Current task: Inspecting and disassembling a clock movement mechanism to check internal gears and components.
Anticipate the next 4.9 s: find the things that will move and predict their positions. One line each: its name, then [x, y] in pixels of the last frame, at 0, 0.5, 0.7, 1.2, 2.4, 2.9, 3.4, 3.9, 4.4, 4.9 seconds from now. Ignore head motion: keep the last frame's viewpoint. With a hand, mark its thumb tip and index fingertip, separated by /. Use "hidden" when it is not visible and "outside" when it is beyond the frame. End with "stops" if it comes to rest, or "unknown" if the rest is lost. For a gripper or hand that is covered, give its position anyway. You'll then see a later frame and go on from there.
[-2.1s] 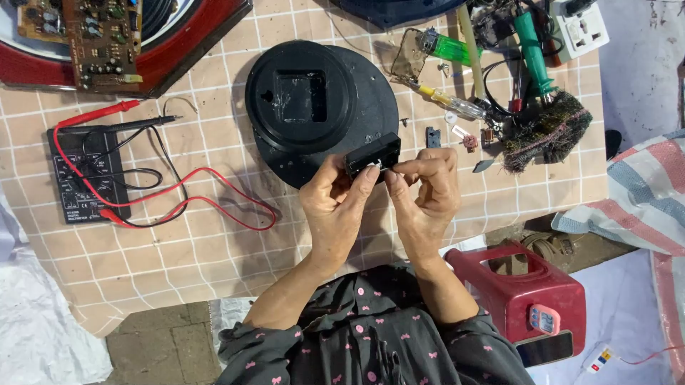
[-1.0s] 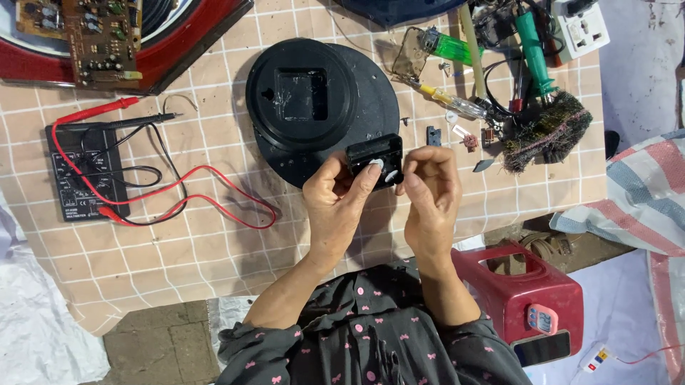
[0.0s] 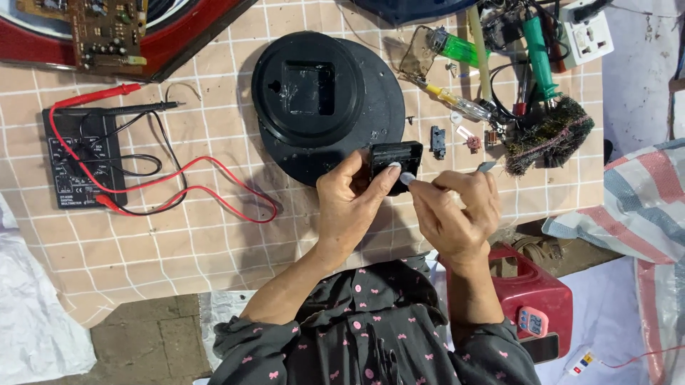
black clock movement case: [395, 165] [394, 166] [391, 164] [392, 163] [390, 168] [353, 161] [344, 150] [343, 150] [346, 149] [358, 156]
white plastic gear: [407, 178] [404, 183] [401, 181] hidden [397, 181] [370, 174] [362, 162] [362, 161] [364, 161] [372, 165]
left hand: [390, 171]/[385, 160] [390, 171]/[383, 161] [387, 169]/[380, 159] [391, 171]/[381, 165] [389, 172]/[382, 162] [360, 165]/[350, 154] [340, 146]/[335, 133] [317, 147]/[328, 133] [314, 147]/[332, 125] [332, 156]/[349, 126]
right hand: [418, 182]/[414, 189] [427, 182]/[423, 181] [415, 183]/[414, 181] [407, 175]/[406, 183] [415, 193]/[420, 195] [483, 180]/[484, 184] [514, 155]/[513, 157] [473, 125]/[474, 123] [465, 117]/[465, 116] [452, 146]/[451, 150]

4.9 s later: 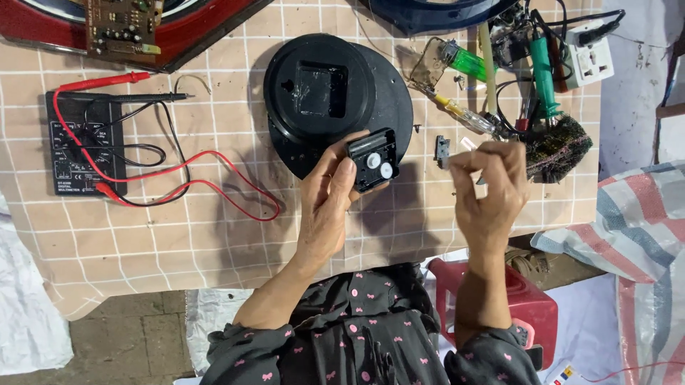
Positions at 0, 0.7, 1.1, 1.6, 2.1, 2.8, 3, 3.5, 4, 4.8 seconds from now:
black clock movement case: [372, 160] [383, 173] [386, 176] [380, 176] [365, 164] [371, 170] [373, 169] [378, 170] stops
white plastic gear: [386, 170] hidden hidden [393, 186] [382, 175] [387, 181] [388, 180] stops
white plastic gear: hidden [388, 192] [384, 191] [378, 189] [366, 179] [372, 184] stops
pink plastic gear: [477, 155] [477, 155] [477, 155] [477, 155] [477, 155] hidden hidden hidden [451, 199] [477, 201]
left hand: [348, 159]/[365, 129] [360, 176]/[372, 146] [368, 179]/[381, 148] [360, 173]/[374, 147] [339, 166]/[353, 142] [344, 169]/[360, 143] [346, 168]/[362, 143] [355, 167]/[368, 143] stops
right hand: [461, 157]/[460, 160] [396, 187]/[395, 190] [398, 186]/[395, 189] [408, 200]/[402, 200] [527, 179]/[531, 177] [484, 151]/[488, 152] [487, 152]/[493, 154] [483, 174]/[483, 172] [458, 194]/[466, 191] [482, 209]/[490, 206]

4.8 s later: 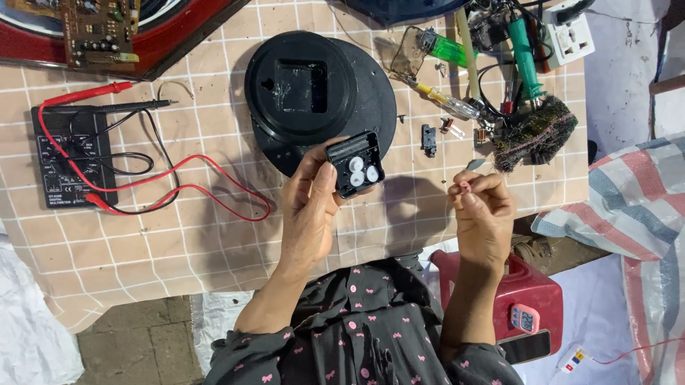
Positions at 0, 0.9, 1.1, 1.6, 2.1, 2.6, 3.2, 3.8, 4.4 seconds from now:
black clock movement case: [355, 164] [374, 178] [375, 179] [375, 181] [377, 183] [378, 185] stops
white plastic gear: [356, 179] [373, 194] [372, 194] [372, 197] [374, 198] [374, 200] stops
pink plastic gear: [464, 187] [388, 194] stops
left hand: [332, 164]/[344, 139] [351, 175]/[362, 159] [351, 174]/[364, 158] [350, 174]/[365, 160] [354, 181]/[366, 160] [358, 182]/[369, 165] [362, 185]/[371, 163] stops
right hand: [468, 194]/[476, 190] [378, 199]/[386, 184] [376, 199]/[383, 183] [399, 209]/[411, 188] [388, 227]/[391, 205] [385, 230]/[387, 202] [385, 225]/[386, 200] [390, 226]/[389, 198] [394, 229]/[393, 201]

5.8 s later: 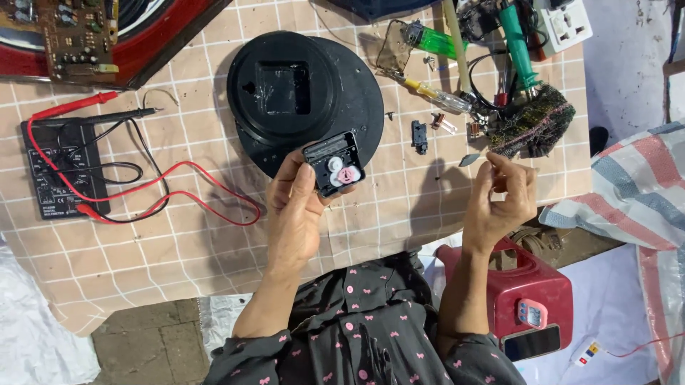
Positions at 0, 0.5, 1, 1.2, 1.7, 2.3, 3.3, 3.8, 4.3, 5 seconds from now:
black clock movement case: [334, 163] [339, 165] [335, 164] [335, 164] [323, 161] [321, 162] [320, 160] [327, 149] [296, 134] [228, 126]
white plastic gear: [336, 179] [341, 181] [336, 179] [336, 180] [326, 176] [325, 178] [324, 176] [331, 165] [302, 152] [238, 146]
pink plastic gear: [348, 174] [351, 176] [347, 174] [348, 175] [338, 171] [337, 172] [336, 171] [343, 160] [315, 147] [249, 140]
left hand: [307, 165]/[316, 151] [313, 166]/[320, 148] [312, 165]/[319, 148] [311, 165]/[320, 149] [296, 167]/[306, 148] [294, 169]/[302, 146] [291, 167]/[299, 147] [298, 150]/[306, 141] [263, 140]/[274, 125] [188, 134]/[198, 126]
right hand: [492, 161]/[491, 154] [465, 155]/[465, 151] [429, 143]/[434, 144] [425, 144]/[427, 145] [490, 152]/[489, 149] [497, 150]/[529, 129] [577, 155]/[578, 160] [567, 159]/[595, 150] [437, 187]/[437, 175] [474, 141]/[485, 144]

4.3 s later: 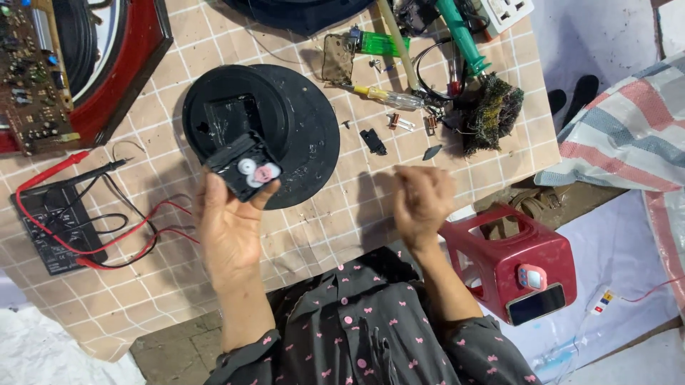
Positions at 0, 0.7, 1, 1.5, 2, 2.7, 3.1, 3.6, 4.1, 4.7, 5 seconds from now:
black clock movement case: [243, 166] [176, 174] [192, 166] [225, 172] [271, 178] [282, 182] [299, 187] [305, 191] [310, 194] [310, 196] [315, 196]
white plastic gear: [253, 181] [190, 189] [206, 181] [235, 186] [276, 193] [286, 198] hidden hidden hidden hidden hidden
pink plastic gear: [264, 173] [199, 181] [215, 173] [245, 179] [287, 187] [295, 192] hidden hidden hidden [321, 206] [328, 206]
small black plastic plate: [372, 141] [372, 141] [372, 141] [372, 141] [370, 140] [367, 161] [300, 207] [301, 208] [299, 215] stops
left hand: [212, 179]/[221, 162] [139, 190]/[148, 180] [157, 179]/[165, 164] [189, 184]/[200, 166] [240, 186]/[253, 168] [253, 187]/[267, 169] [276, 193]/[284, 173] [283, 197]/[291, 173] [286, 202]/[296, 175] [285, 202]/[297, 177] [289, 203]/[300, 180]
right hand: [401, 181]/[397, 171] [429, 130]/[441, 131] [433, 135]/[436, 140] [404, 148]/[410, 148] [377, 147]/[380, 140] [372, 165]/[378, 161] [310, 209]/[316, 205] [313, 206]/[320, 199] [313, 209]/[320, 205] [348, 206]/[345, 199] [327, 236]/[341, 217]

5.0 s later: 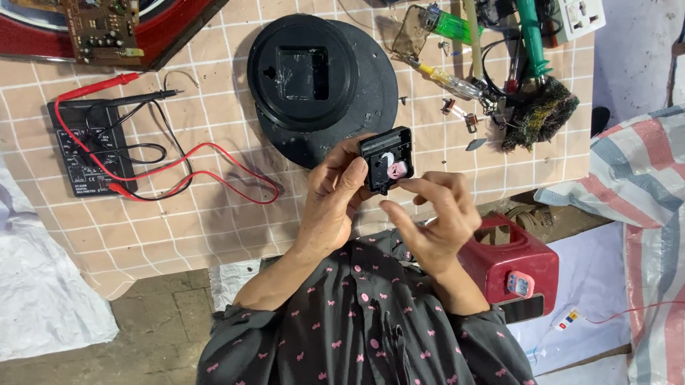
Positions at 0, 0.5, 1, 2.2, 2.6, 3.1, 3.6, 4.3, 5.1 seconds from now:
black clock movement case: [386, 158] [386, 160] [392, 164] [352, 143] [353, 141] [333, 135] [330, 135] [309, 131] [246, 152]
white plastic gear: hidden hidden hidden [354, 159] [355, 157] [337, 151] [335, 151] [316, 148] [255, 167]
pink plastic gear: [397, 170] [397, 170] hidden [364, 155] [367, 152] [349, 146] [346, 146] [326, 142] [266, 159]
small black plastic plate: [379, 176] [380, 176] [398, 174] [428, 132] stops
dark scouring pad: [538, 113] [538, 113] [538, 113] [538, 113] [541, 112] [576, 104] [575, 98] stops
left hand: [362, 160]/[372, 141] [361, 161]/[370, 143] [370, 160]/[380, 144] [323, 147]/[333, 134] [324, 145]/[334, 131] [307, 140]/[314, 122] [303, 140]/[310, 121] [279, 137]/[286, 124] [214, 165]/[219, 147]
right hand: [388, 200]/[405, 184] [388, 188]/[399, 180] [413, 172]/[421, 165] [440, 142]/[446, 138] [528, 137]/[531, 129] [575, 139]/[585, 121] [545, 108]/[551, 93] [513, 122]/[517, 114] [372, 142]/[375, 128]

